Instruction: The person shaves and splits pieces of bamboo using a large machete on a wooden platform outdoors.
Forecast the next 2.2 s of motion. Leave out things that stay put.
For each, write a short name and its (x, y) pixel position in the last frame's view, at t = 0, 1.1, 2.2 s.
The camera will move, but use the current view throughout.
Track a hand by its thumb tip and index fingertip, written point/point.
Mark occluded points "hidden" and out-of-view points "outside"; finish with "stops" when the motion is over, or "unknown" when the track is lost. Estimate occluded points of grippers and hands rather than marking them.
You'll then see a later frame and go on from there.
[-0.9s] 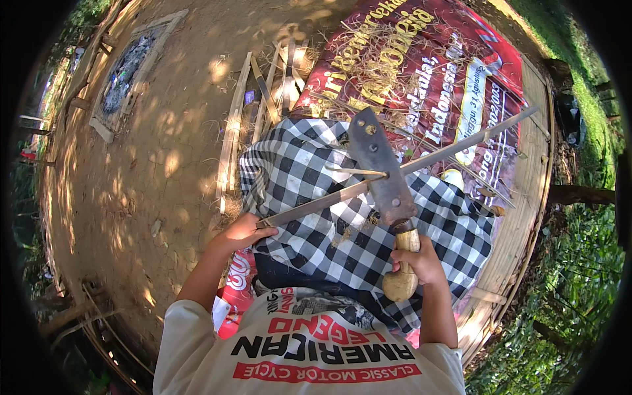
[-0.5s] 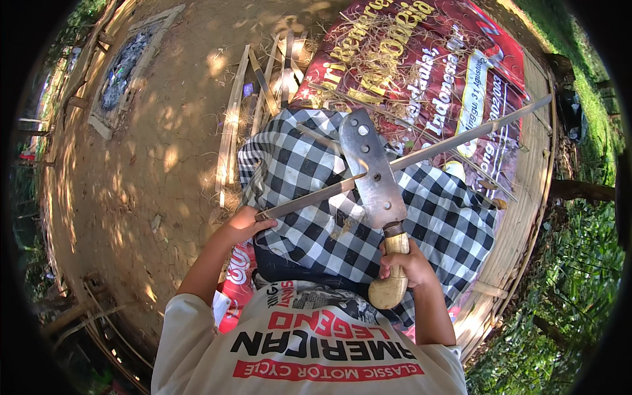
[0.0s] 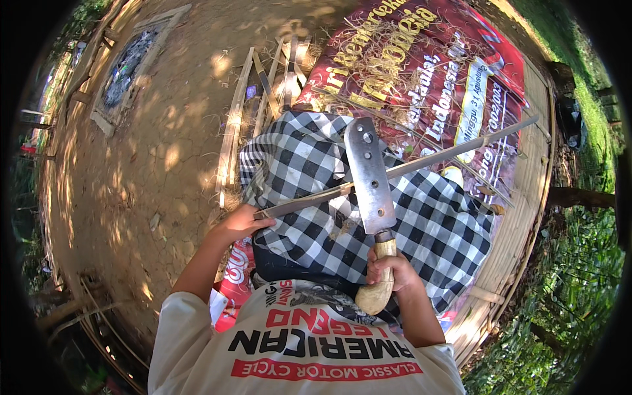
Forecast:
large machete with wooden handle: (376, 205) (394, 182) (351, 200)
long thin bamboo strip: (400, 171) (413, 153) (398, 149)
right hand: (379, 265)/(373, 256) (380, 242)/(386, 231) (370, 248)/(375, 234)

